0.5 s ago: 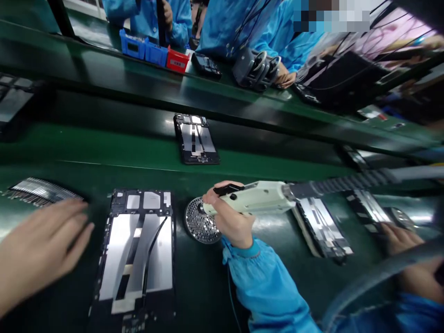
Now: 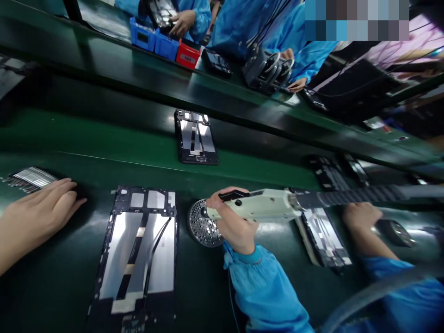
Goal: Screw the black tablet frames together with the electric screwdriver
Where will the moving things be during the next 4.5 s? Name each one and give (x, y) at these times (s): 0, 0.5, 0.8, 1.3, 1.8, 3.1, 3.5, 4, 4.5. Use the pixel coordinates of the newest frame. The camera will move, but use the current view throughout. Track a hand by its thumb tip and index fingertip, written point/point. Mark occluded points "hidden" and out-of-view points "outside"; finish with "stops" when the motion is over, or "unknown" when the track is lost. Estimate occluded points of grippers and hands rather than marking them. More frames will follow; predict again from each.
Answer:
pale green electric screwdriver: (257, 205) (290, 218) (319, 232) (316, 230) (267, 224) (271, 216) (266, 203) stops
left hand: (81, 203)/(71, 198) (75, 207)/(74, 201) (155, 199)/(158, 201) (175, 214)/(176, 203) (179, 244)/(179, 221) (182, 243)/(183, 223) stops
right hand: (215, 200)/(223, 194) (230, 204)/(241, 193) (245, 212)/(261, 202) (245, 208)/(258, 198) (206, 214)/(211, 200) (232, 208)/(239, 197) (224, 196)/(230, 186) stops

